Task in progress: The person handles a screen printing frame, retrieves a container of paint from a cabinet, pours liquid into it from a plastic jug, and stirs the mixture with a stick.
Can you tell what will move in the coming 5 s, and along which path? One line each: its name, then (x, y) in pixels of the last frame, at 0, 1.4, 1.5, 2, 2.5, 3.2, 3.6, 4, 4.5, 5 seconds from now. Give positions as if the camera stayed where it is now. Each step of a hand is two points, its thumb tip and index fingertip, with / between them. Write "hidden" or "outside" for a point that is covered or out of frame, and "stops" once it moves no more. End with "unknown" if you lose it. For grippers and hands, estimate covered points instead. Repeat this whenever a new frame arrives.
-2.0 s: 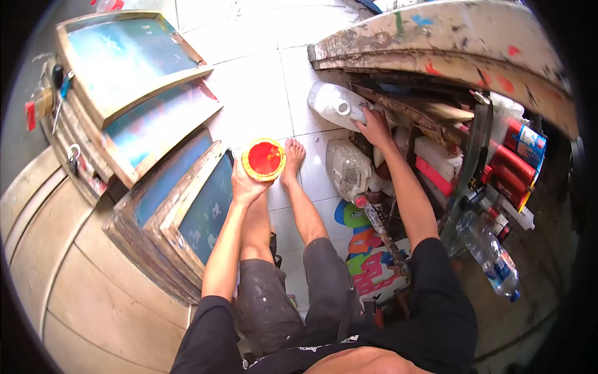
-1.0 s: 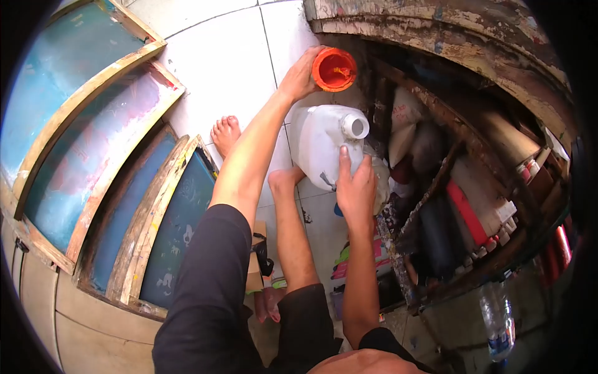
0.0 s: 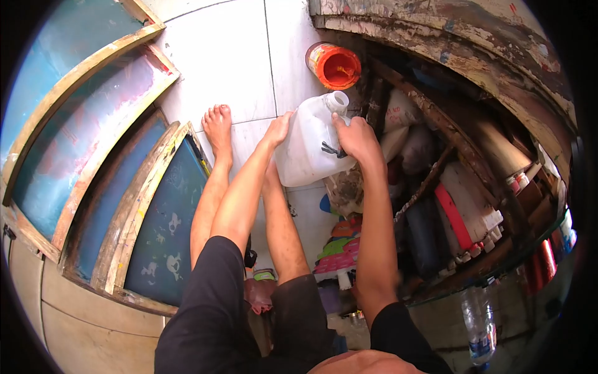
orange paint container: (335, 66) (335, 66) (335, 66) (335, 66) (335, 66) (335, 66) (335, 66) (343, 62) (318, 61) (271, 99)
white plastic jug: (314, 142) (319, 138) (320, 137) (321, 137) (321, 138) (318, 140) (326, 142) (338, 132) (337, 135) (337, 119)
left hand: (289, 111)/(295, 114) (291, 107)/(292, 118) (291, 107)/(293, 117) (291, 108)/(293, 118) (291, 109)/(291, 119) (289, 109)/(289, 119) (310, 97)/(312, 93) (327, 73)/(335, 37) (308, 72)/(310, 36) (263, 113)/(256, 83)
right hand: (331, 113)/(347, 135) (335, 98)/(348, 120) (335, 97)/(350, 119) (335, 97)/(351, 118) (336, 97)/(351, 117) (335, 100)/(350, 124) (347, 140)/(351, 152) (359, 147)/(352, 153) (355, 156)/(346, 159) (339, 145)/(350, 143)

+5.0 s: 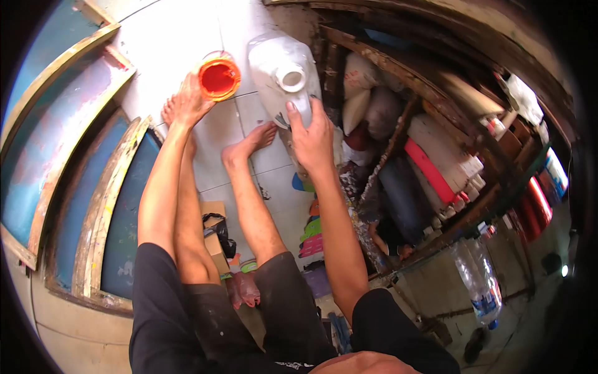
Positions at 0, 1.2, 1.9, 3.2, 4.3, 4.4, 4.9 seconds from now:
orange paint container: (219, 77) (228, 96) stops
white plastic jug: (284, 79) (296, 81) (300, 83) (314, 83) (313, 86) (314, 86) (308, 87)
red jug cap: hidden (500, 181) (522, 229) (345, 76) (341, 77) (342, 74) (339, 78)
left hand: (214, 94)/(203, 65) (331, 117)/(271, 73) (336, 123)/(276, 71) (348, 134)/(293, 93) (302, 132)/(270, 98) (259, 117)/(228, 101) (233, 108)/(213, 75)
right hand: (289, 104)/(302, 103) (495, 194)/(508, 178) (516, 240)/(539, 234) (348, 61)/(366, 82) (336, 87)/(341, 67) (332, 83)/(345, 69) (325, 75)/(339, 63)

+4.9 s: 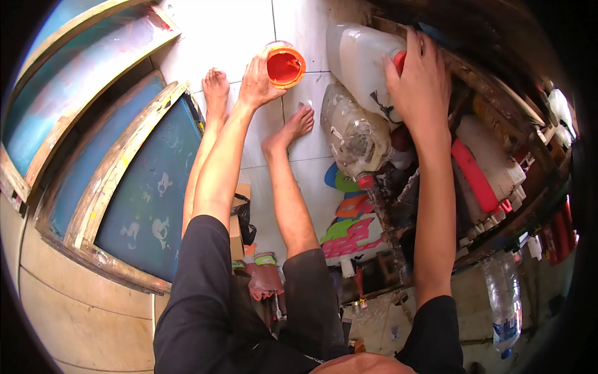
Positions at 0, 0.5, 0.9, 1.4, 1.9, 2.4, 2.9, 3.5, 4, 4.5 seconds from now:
orange paint container: (284, 66) (318, 91) outside hidden hidden hidden hidden hidden hidden hidden
white plastic jug: (367, 68) (395, 71) stops
red jug cap: (400, 63) (426, 80) stops
paint-covered stirring stick: (293, 63) (324, 83) (414, 274) outside outside outside outside hidden outside outside
left hand: (284, 83)/(268, 45) (318, 124)/(302, 46) unknown
right hand: (389, 54)/(403, 46) (349, 95)/(359, 87) outside unknown

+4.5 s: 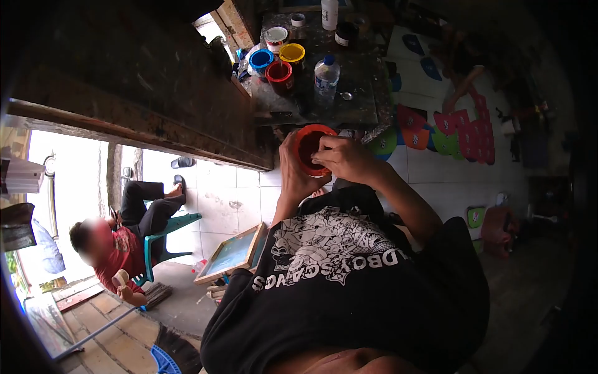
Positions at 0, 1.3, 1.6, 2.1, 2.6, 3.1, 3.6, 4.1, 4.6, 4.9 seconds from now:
orange paint container: (315, 150) (340, 134) (374, 133) (447, 153) (482, 178) (515, 172) (528, 181) (544, 178) (545, 169) (549, 168)
paint-covered stirring stick: (314, 157) hidden hidden hidden (480, 182) (510, 174) (527, 183) (537, 178) (546, 167) (548, 170)
left hand: (328, 168)/(299, 132) (349, 159)/(337, 115) (378, 159)/(374, 113) (440, 172)/(451, 133) (472, 189)/(491, 166) (509, 177)/(520, 170) (523, 187)/(532, 179) (542, 181)/(546, 177) (543, 172)/(546, 167) (548, 173)/(550, 163)
right hand: (320, 160)/(315, 157) (348, 151)/(347, 148) (370, 156)/(369, 152) (443, 170)/(441, 168) (479, 186)/(478, 182) (510, 175)/(510, 173) (527, 185)/(527, 182) (537, 180)/(536, 178) (546, 169)/(546, 167) (548, 171)/(548, 169)

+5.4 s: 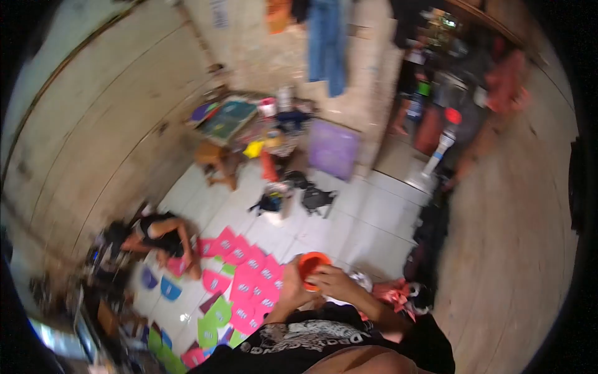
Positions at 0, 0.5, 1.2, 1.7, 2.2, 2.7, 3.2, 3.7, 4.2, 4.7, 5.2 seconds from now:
orange paint container: (314, 270) (323, 257) (309, 263) (236, 320) outside outside outside outside outside outside outside
paint-covered stirring stick: hidden hidden (305, 265) (237, 324) outside outside outside outside outside outside outside
left hand: (321, 288)/(303, 256) (330, 275)/(312, 240) (318, 279)/(291, 247) (255, 328)/(207, 317) outside outside outside outside outside outside outside
right hand: (318, 288)/(311, 280) (326, 268)/(321, 264) (311, 271)/(307, 267) (245, 324)/(237, 322) outside outside outside outside outside outside outside

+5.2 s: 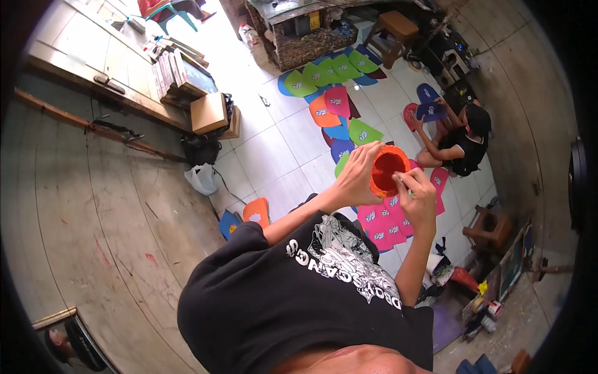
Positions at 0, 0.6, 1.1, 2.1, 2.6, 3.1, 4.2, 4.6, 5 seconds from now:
paint-covered stirring stick: (395, 177) (389, 160) (393, 161) (391, 176) (386, 175) (380, 170) (393, 175) (396, 177) (399, 173)
right hand: (396, 177)/(396, 169) (390, 166)/(392, 160) (393, 172)/(394, 165) (390, 182)/(393, 176) (387, 181)/(390, 175) (381, 176)/(384, 170) (395, 182)/(396, 174) (398, 183)/(400, 175) (400, 179)/(403, 171)

